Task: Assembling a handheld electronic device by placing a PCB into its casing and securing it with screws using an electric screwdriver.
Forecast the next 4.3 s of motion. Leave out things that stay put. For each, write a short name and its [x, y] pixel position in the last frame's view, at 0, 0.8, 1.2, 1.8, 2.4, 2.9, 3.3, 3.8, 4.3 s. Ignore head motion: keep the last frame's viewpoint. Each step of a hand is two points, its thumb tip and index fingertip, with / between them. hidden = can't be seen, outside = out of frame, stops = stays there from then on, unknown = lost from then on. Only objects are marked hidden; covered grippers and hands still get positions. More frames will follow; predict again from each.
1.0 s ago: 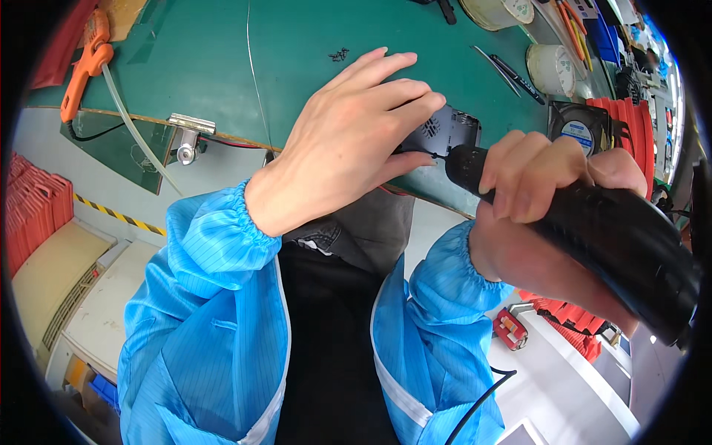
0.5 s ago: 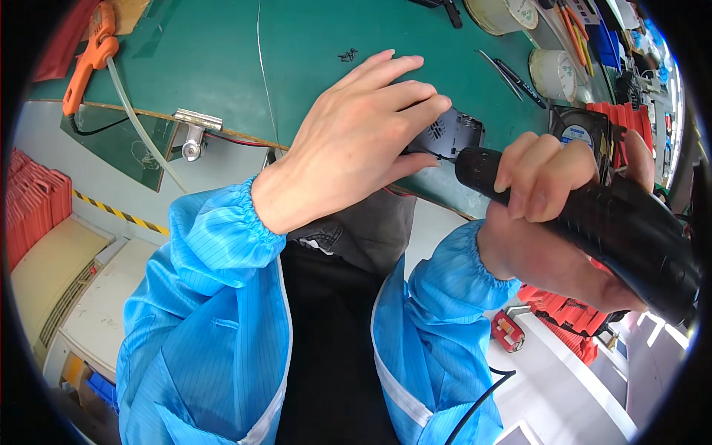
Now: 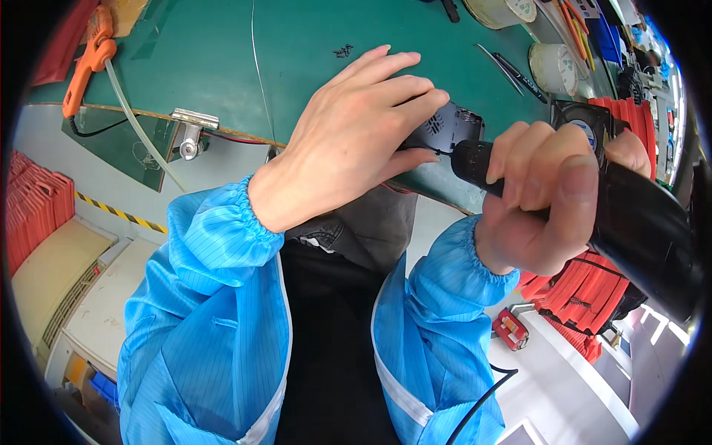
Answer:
black handheld electronic device: [433, 127] [437, 118] [440, 112] [431, 123] [432, 175] [435, 173] [432, 156] [441, 128] [437, 129]
black electric screwdriver: [595, 206] [608, 233] [596, 214] [596, 202] [593, 205] [595, 203] [599, 188] [615, 229] [605, 131]
left hand: [414, 152]/[443, 101] [409, 145]/[435, 94] [409, 132]/[416, 94] [408, 149]/[418, 94] [410, 186]/[411, 155] [411, 183]/[417, 146] [406, 173]/[412, 124] [398, 165]/[422, 120] [402, 162]/[417, 118]
right hand: [595, 183]/[616, 115] [639, 239]/[654, 213] [607, 189]/[630, 158] [576, 157]/[616, 132] [575, 165]/[613, 133] [578, 159]/[611, 132] [568, 140]/[600, 116] [640, 306]/[641, 165] [655, 290]/[639, 41]

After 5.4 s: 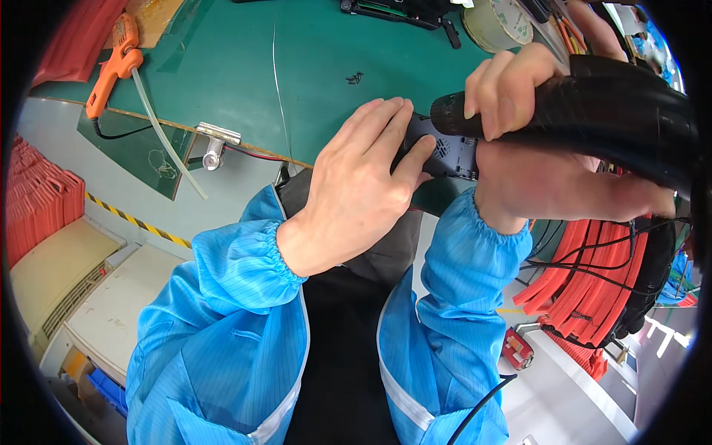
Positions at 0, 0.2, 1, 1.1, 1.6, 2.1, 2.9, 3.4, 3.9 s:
black handheld electronic device: [441, 149] [441, 148] [447, 153] [443, 149] [447, 186] [444, 263] [419, 251] [448, 238] [462, 223]
black electric screwdriver: [573, 115] [570, 107] [618, 104] [600, 76] [575, 64] stops
left hand: [408, 183]/[420, 140] [409, 180]/[427, 140] [414, 177]/[455, 117] [409, 174]/[453, 107] [418, 195]/[441, 116] [391, 259]/[434, 237] [355, 251]/[396, 230] [393, 243]/[454, 233] [427, 232]/[472, 205]
right hand: [651, 281]/[557, 16] [650, 247]/[557, 18] [623, 63]/[621, 68] [605, 56]/[610, 65] [487, 196]/[494, 178] [477, 292]/[526, 271] [361, 444]/[398, 440] [458, 281]/[505, 206] [486, 220]/[455, 186]

